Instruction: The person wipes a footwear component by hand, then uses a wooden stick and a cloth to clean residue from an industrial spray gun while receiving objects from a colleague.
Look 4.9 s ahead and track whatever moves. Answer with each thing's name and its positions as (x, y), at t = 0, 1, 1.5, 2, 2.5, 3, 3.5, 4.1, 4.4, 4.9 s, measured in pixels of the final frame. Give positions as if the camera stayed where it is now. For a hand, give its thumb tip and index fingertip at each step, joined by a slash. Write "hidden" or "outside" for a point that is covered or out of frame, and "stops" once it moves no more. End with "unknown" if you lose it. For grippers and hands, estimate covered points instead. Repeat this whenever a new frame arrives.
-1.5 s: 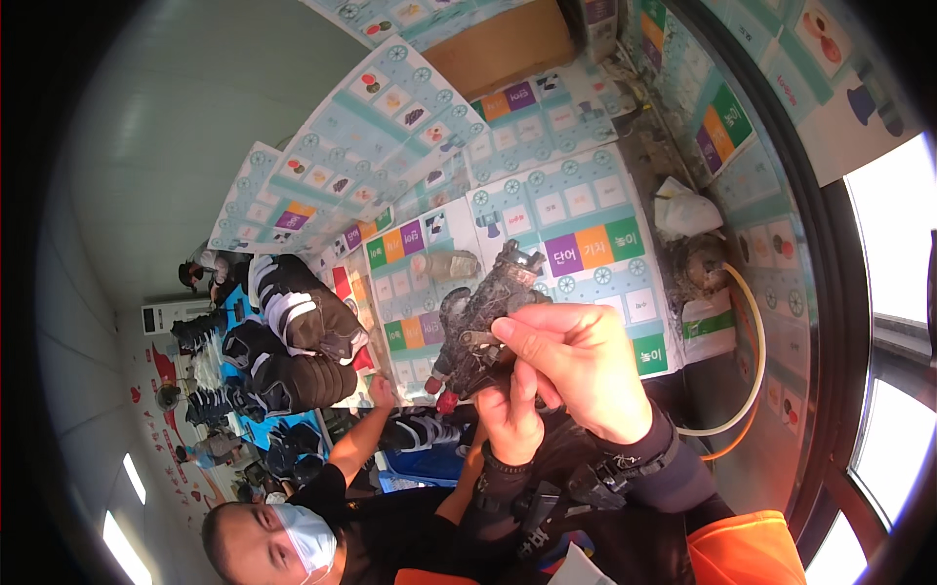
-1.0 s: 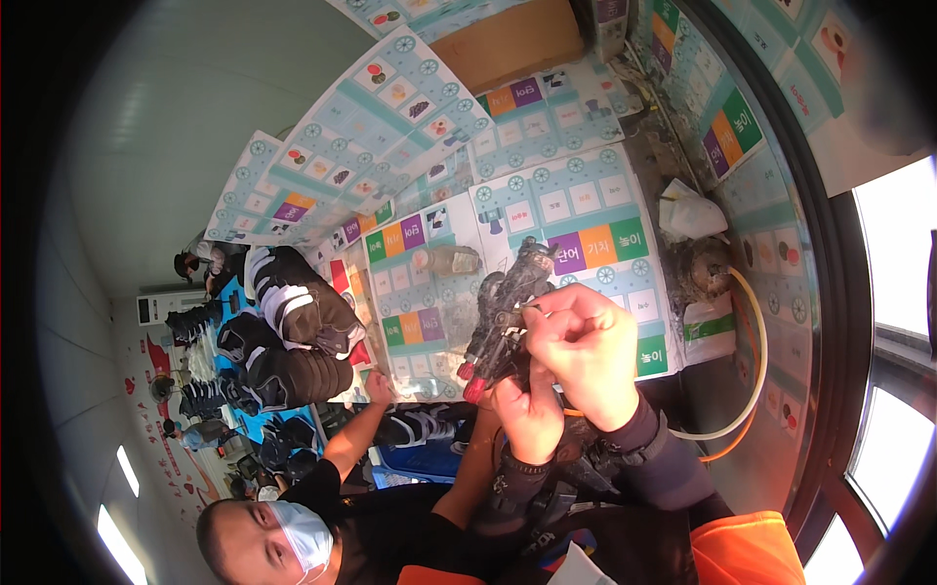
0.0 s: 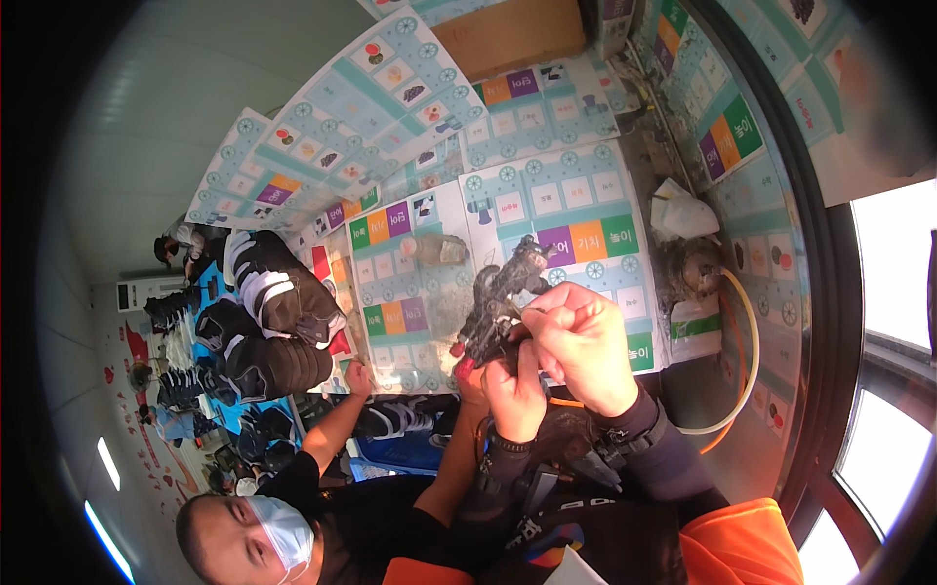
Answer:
black spray gun with hoses: (495, 310) (441, 328) (439, 328) (460, 316) (529, 306) stops
clear plastic bottle: (436, 249) (436, 249) (436, 249) (436, 249) (436, 249) (436, 249) (431, 252) (450, 260) (455, 286) (470, 271)
thin wooden brush stick: hidden hidden hidden hidden hidden hidden hidden (498, 210) (491, 248) (520, 224)
small white bottle cap: (407, 246) (407, 246) (407, 246) (407, 246) (407, 246) (407, 246) (417, 247) (462, 234) (467, 262) (494, 196)
left hand: (532, 343)/(541, 343) (452, 354)/(487, 336) (458, 360)/(490, 341) (476, 335)/(501, 320) (544, 322)/(557, 317) (551, 373)/(550, 377) (463, 277)/(429, 268) (474, 286)/(447, 257) (483, 304)/(459, 276) (490, 297)/(471, 269)
right hand: (528, 317)/(532, 322) (652, 283)/(644, 262) (672, 180)/(674, 192) (692, 156)/(698, 138) (642, 121)/(646, 120) (651, 85)/(657, 83) (560, 175)/(551, 169) (487, 248)/(518, 234) (495, 276)/(504, 246) (528, 260)/(515, 235)

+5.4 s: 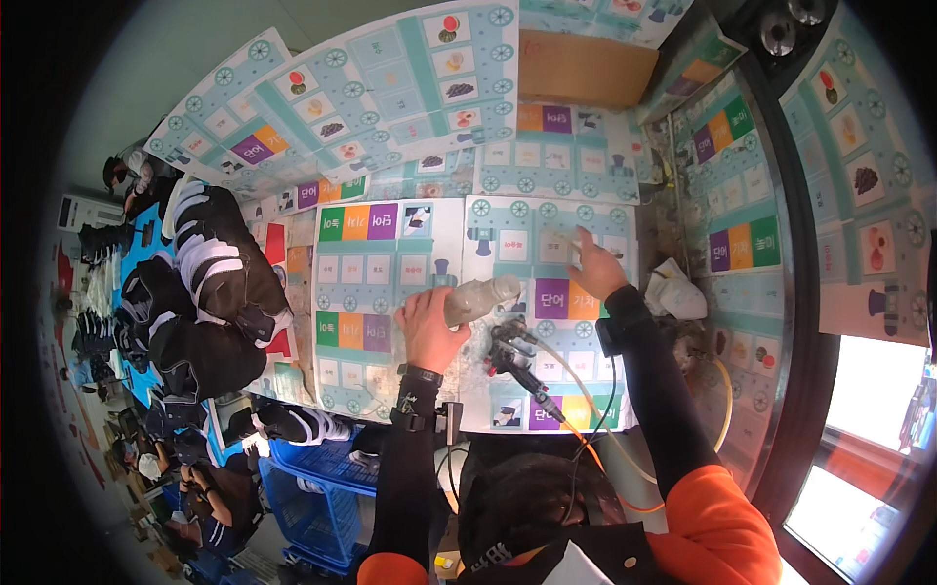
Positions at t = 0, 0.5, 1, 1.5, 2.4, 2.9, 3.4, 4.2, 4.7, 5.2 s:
black spray gun with hoses: (511, 358) (511, 358) (511, 358) (511, 358) (511, 358) (511, 358) (510, 359) (511, 378) stops
clear plastic bottle: (473, 300) (465, 288) (477, 281) (482, 276) (451, 241) stops
thin wooden brush stick: (567, 241) (538, 274) (521, 276) (520, 274) (552, 237) (573, 279) (575, 323) (541, 374) (537, 372) (531, 369)
small white bottle cap: (561, 200) (568, 167) (568, 167) (568, 167) (568, 167) (568, 167) (568, 167) hidden hidden hidden
left hand: (462, 325)/(449, 291) (444, 313)/(436, 276) (446, 304)/(449, 268) (447, 299)/(454, 262) (461, 262)/(439, 233) (526, 390)/(511, 405) (536, 382)/(540, 390) (521, 414)/(548, 429) stops
right hand: (572, 265)/(574, 243) (570, 294)/(560, 274) (548, 293)/(538, 277) (549, 294)/(536, 271) (568, 262)/(570, 261) (593, 304)/(587, 304) (591, 342)/(583, 340) (560, 401)/(548, 374) (557, 400)/(545, 372) (553, 390)/(539, 367)

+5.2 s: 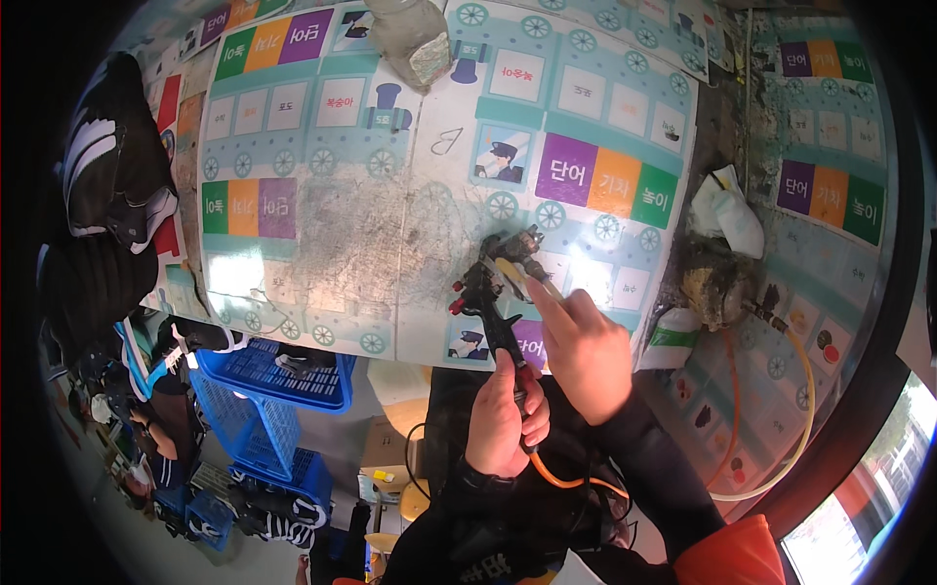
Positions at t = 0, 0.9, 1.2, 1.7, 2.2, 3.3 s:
black spray gun with hoses: (485, 291) (491, 277) (511, 273) (479, 276) (463, 274) (456, 270)
thin wooden brush stick: (521, 281) (553, 304) (515, 287) (463, 265) (458, 268) (455, 261)
left hand: (495, 350)/(536, 379) (474, 352)/(511, 374) (457, 367)/(471, 388) (426, 382)/(422, 399) (424, 392)/(417, 402) (424, 395)/(416, 403)
right hand: (553, 321)/(537, 281) (588, 346)/(581, 313) (551, 304)/(548, 298) (495, 263)/(486, 253) (502, 252)/(490, 249) (493, 242)/(478, 238)

